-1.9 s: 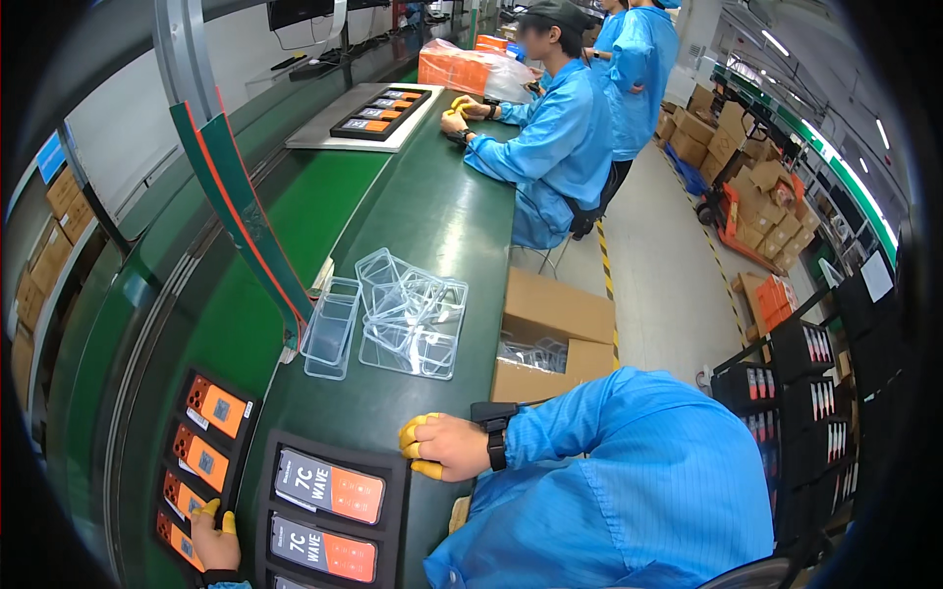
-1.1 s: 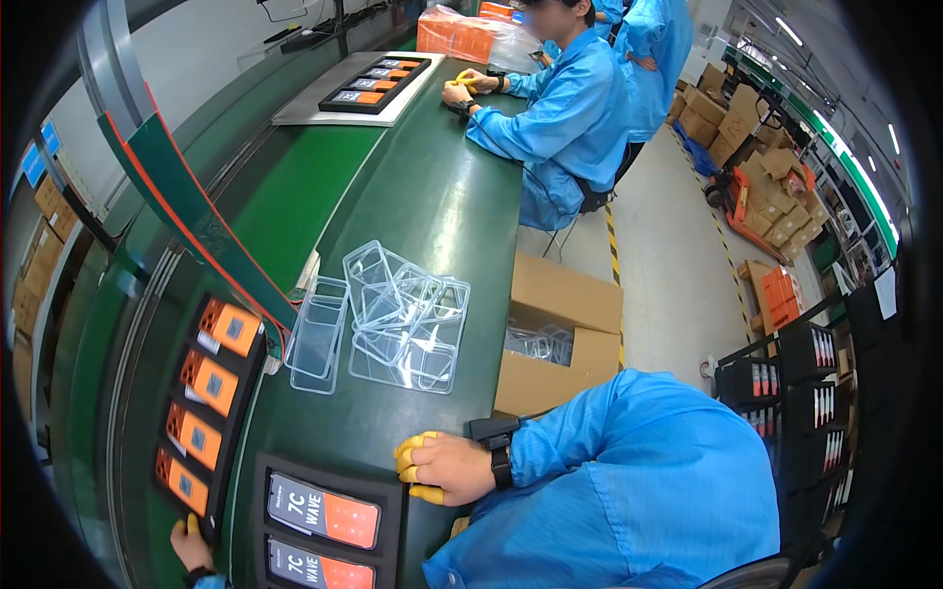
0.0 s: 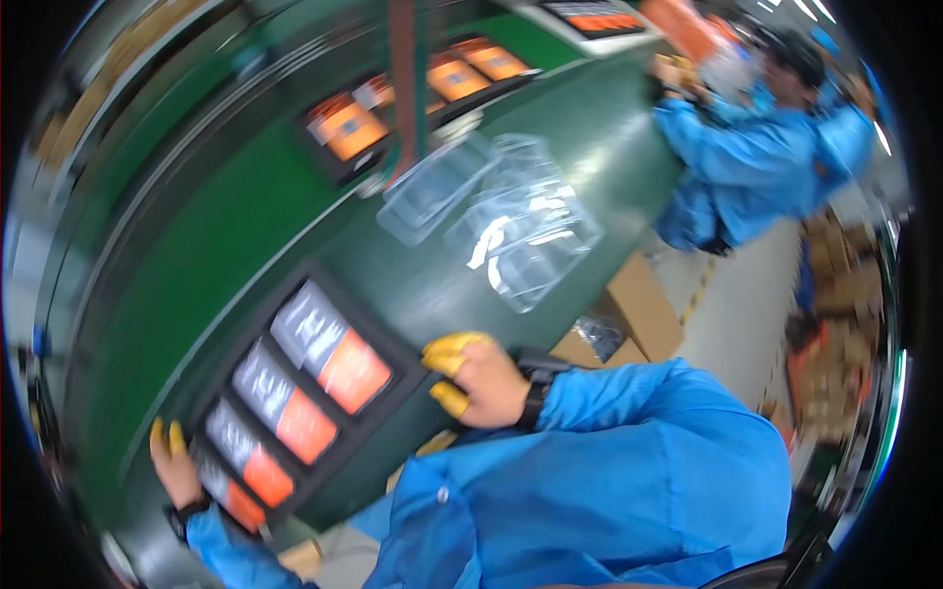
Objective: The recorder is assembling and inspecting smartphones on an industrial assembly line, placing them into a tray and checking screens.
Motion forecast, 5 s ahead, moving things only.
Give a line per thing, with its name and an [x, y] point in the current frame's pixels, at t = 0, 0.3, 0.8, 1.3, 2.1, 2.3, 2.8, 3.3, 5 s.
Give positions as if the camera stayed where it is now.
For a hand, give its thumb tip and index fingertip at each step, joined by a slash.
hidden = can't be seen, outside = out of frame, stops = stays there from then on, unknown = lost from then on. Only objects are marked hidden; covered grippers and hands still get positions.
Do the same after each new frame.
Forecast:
left hand: [171, 429]/[159, 418] [202, 460]/[180, 448] [187, 460]/[171, 457] [186, 458]/[173, 450] [184, 456]/[170, 450] [183, 458]/[171, 452] [185, 457]/[172, 452] stops
right hand: [440, 389]/[430, 361] [444, 377]/[435, 352] [447, 353]/[439, 345] [433, 365]/[427, 347] [429, 369]/[428, 352] unknown

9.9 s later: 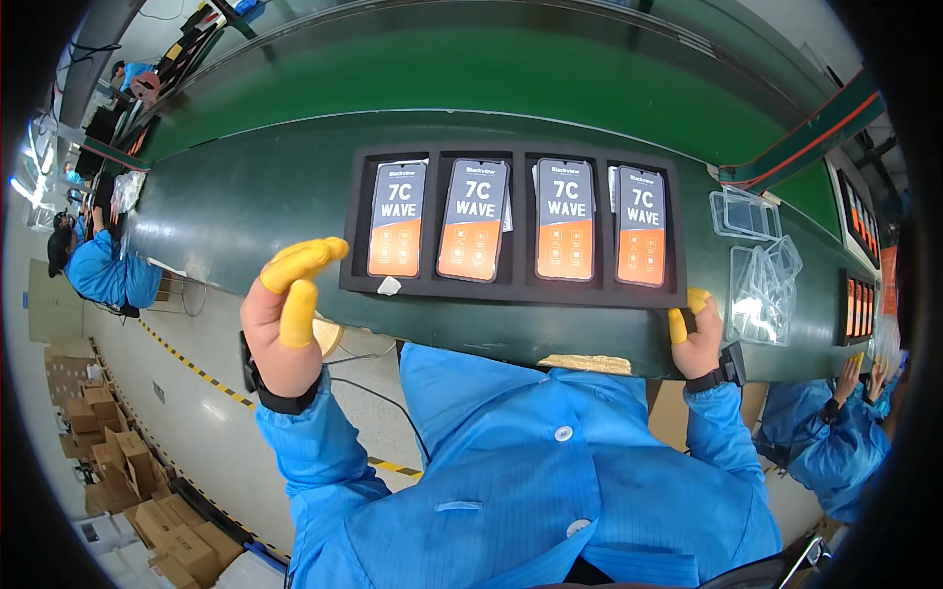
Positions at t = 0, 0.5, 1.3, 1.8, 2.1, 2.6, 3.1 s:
left hand: [302, 288]/[316, 248] [384, 240]/[372, 214] [350, 217]/[345, 202] stops

